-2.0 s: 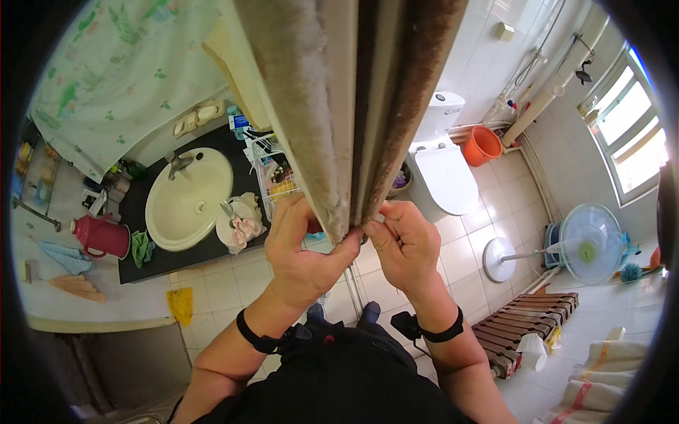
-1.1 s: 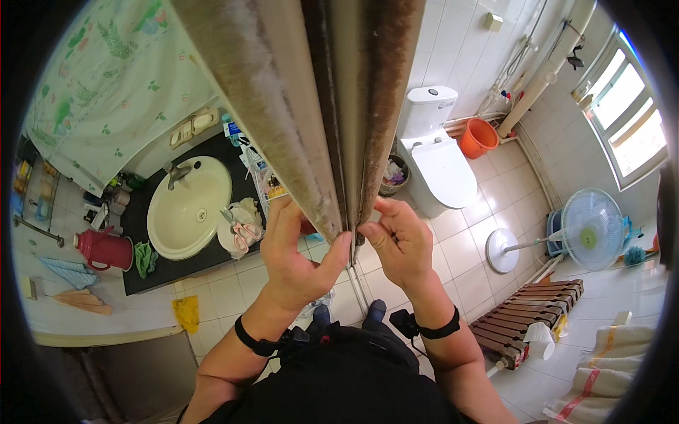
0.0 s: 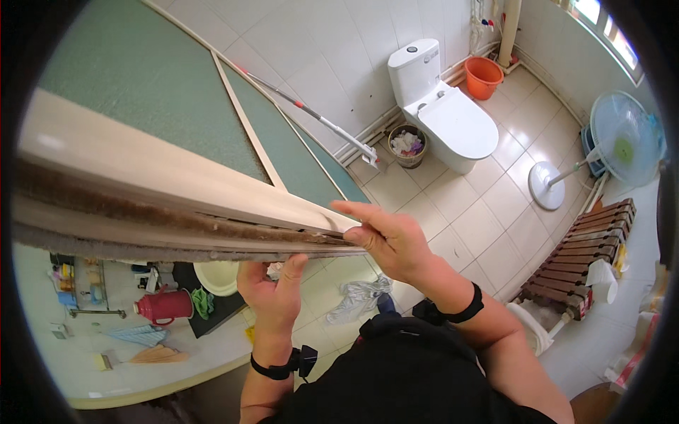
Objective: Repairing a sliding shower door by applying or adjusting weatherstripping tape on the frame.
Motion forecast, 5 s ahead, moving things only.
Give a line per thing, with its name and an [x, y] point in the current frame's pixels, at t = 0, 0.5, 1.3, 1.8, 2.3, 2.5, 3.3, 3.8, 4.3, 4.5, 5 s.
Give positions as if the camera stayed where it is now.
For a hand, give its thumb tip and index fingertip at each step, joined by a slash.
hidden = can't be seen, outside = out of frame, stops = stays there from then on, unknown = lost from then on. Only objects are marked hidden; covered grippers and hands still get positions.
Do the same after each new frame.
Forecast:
frosted glass sliding door: [207, 138] [247, 138] [247, 138] [247, 138] [247, 138] [247, 138] [276, 127] [356, 213] [410, 343] [440, 391] outside
left hand: [306, 256]/[278, 230] [330, 260]/[312, 258] [311, 258]/[304, 264] [305, 251]/[299, 260] [315, 261]/[311, 274] [324, 251]/[323, 269] [346, 279]/[341, 280] [383, 312]/[382, 292] [449, 365]/[438, 349] [468, 381]/[460, 367] [496, 418]/[491, 404]
right hand: [343, 236]/[336, 204] [360, 259]/[359, 244] [409, 254]/[407, 246] [417, 247]/[415, 242] [405, 252]/[402, 244] [383, 257]/[379, 248] [355, 251]/[357, 211] [408, 318]/[424, 285] [403, 375]/[412, 371] [389, 390]/[396, 387] [377, 396]/[381, 394]

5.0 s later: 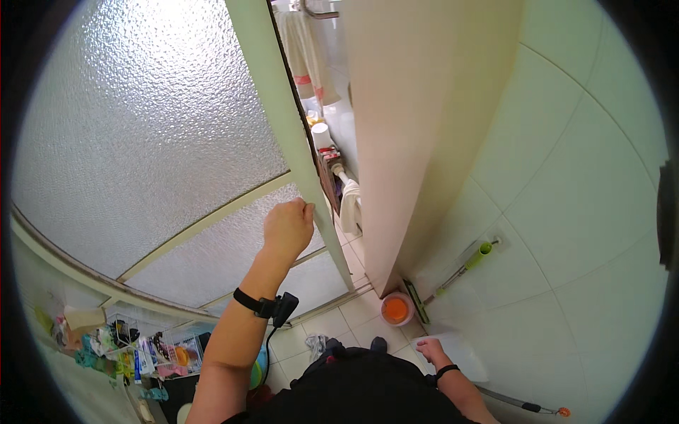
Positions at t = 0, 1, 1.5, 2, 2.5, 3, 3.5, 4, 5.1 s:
frosted glass sliding door: [186, 180] [214, 179] [213, 187] [209, 188] [209, 180] [208, 176] [207, 182] [200, 181] [205, 182]
left hand: [312, 205]/[302, 215] [327, 188]/[319, 198] [327, 188]/[321, 203] [322, 190]/[315, 204] [329, 189]/[320, 200] [339, 180]/[315, 198] [335, 177]/[314, 200] [326, 183]/[314, 199] [331, 179]/[312, 201]
right hand: [416, 348]/[416, 345] [410, 361]/[412, 358] [408, 358]/[409, 356] [406, 359]/[407, 357] [400, 345]/[401, 342] [407, 353]/[408, 352] [408, 350]/[408, 348] [405, 341]/[405, 338] [408, 349]/[409, 346]

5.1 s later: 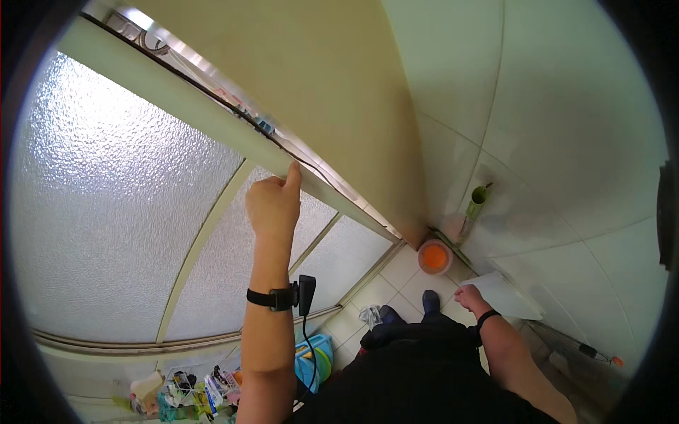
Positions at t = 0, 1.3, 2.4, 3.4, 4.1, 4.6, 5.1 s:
frosted glass sliding door: [186, 223] [179, 307] [217, 273] [217, 273] [180, 381] [181, 371] [206, 357]
left hand: [295, 167]/[289, 196] [257, 277]/[247, 283] [311, 334]/[319, 331] [296, 318]/[303, 321] [272, 304]/[277, 310] [273, 311]/[273, 317] [278, 314]/[284, 323]
right hand: [455, 299]/[455, 296] [452, 282]/[450, 280] [294, 321]/[306, 329] [309, 267]/[320, 266] [317, 225]/[322, 226] [284, 261]/[289, 260] [280, 272]/[281, 272]

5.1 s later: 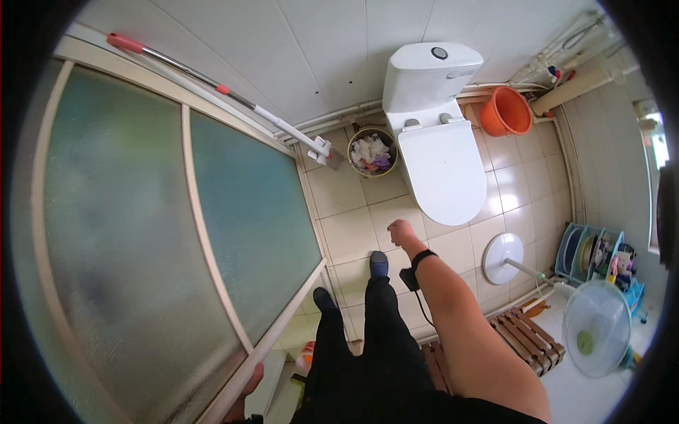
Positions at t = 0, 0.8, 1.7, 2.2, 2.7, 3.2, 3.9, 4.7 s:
frosted glass sliding door: [180, 244] [131, 327] [89, 349] [90, 321] outside [184, 410] stops
pink-handled scissors: [166, 269] [166, 269] [166, 269] [166, 269] [166, 269] [166, 269] [164, 268] [176, 283]
left hand: [261, 368]/[256, 350] [270, 377]/[262, 359] [286, 355]/[284, 333] [275, 348]/[267, 330] [252, 348]/[253, 328] [181, 288]/[185, 289] [166, 266]/[164, 261] [158, 272]/[155, 259]
right hand: [387, 234]/[387, 233] [394, 181]/[394, 186] [379, 268]/[374, 266] [307, 301]/[309, 300] [320, 323]/[327, 322] [263, 330]/[268, 327] [177, 286]/[179, 272] [186, 299]/[194, 293]

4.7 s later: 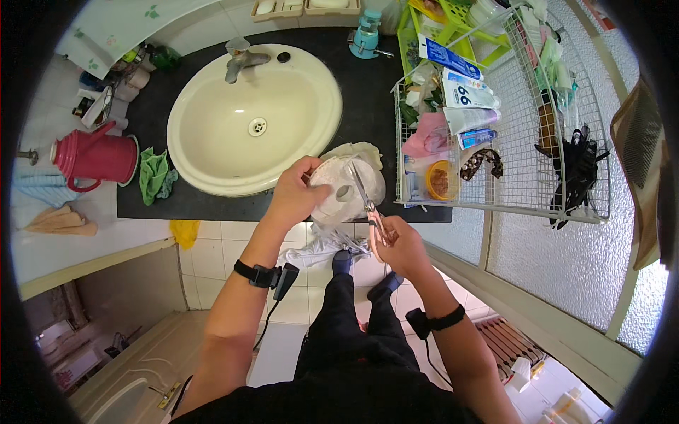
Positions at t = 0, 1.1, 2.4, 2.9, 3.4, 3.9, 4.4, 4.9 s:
pink-handled scissors: [370, 212] [378, 240] [388, 244] [394, 244] [397, 242] [395, 242] [394, 241] [386, 235]
white tape roll: [342, 191] [362, 192] [364, 194] [367, 193] [371, 194] [371, 194] [369, 194] [361, 191]
left hand: [330, 190]/[326, 170] [349, 207]/[355, 186] [356, 209]/[363, 190] [366, 203]/[360, 192] [369, 203]/[364, 191] [368, 202]/[364, 191] [365, 203]/[361, 193] [356, 201]/[351, 193]
right hand: [371, 237]/[381, 231] [379, 267]/[388, 256] [388, 269]/[397, 263] [390, 274]/[393, 266] [396, 271]/[401, 265] [395, 271]/[400, 267] [393, 269]/[400, 266] [389, 260]/[397, 258]

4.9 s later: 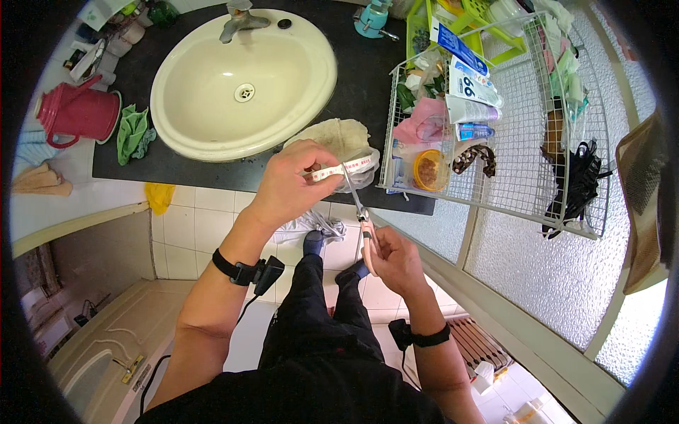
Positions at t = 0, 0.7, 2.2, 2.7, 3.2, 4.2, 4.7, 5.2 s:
pink-handled scissors: [364, 219] [350, 217] [338, 239] [336, 240] [327, 173] [341, 187] stops
white tape roll: [344, 169] [331, 181] stops
left hand: [338, 179]/[333, 169] [308, 154]/[308, 145] [306, 197]/[304, 198] [294, 194]/[294, 194] [277, 194]/[282, 195] [378, 285]/[376, 283] [375, 299]/[372, 296] [385, 309]/[382, 307]
right hand: [364, 245]/[372, 245] [367, 241]/[375, 231] [352, 261]/[360, 245] [348, 264]/[356, 249] [325, 191]/[341, 176] [475, 330]/[479, 328] [490, 330]/[503, 330] [494, 329]/[504, 333]

